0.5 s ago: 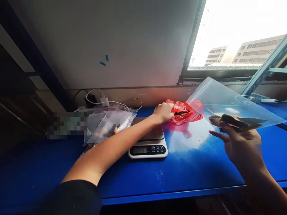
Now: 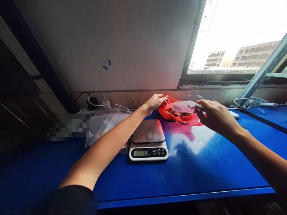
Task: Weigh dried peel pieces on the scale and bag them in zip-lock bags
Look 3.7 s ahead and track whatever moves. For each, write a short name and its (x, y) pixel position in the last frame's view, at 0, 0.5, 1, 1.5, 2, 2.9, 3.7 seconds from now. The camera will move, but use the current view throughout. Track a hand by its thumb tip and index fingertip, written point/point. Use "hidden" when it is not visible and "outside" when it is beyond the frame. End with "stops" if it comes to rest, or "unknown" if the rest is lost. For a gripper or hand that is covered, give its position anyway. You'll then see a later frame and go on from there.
clear zip-lock bag: (191, 107) (181, 99) (198, 99) (144, 167) (154, 186) (145, 195) (154, 167)
left hand: (168, 98)/(168, 102) (163, 95)/(165, 98) (161, 114)/(158, 108) (144, 130)/(146, 124) (154, 149)/(157, 139) (150, 154)/(146, 160) (136, 139)/(132, 144)
right hand: (198, 112)/(194, 108) (183, 93)/(185, 93) (210, 95)/(204, 99) (168, 126)/(166, 141) (163, 147)/(169, 154) (160, 156)/(162, 163) (169, 135)/(176, 145)

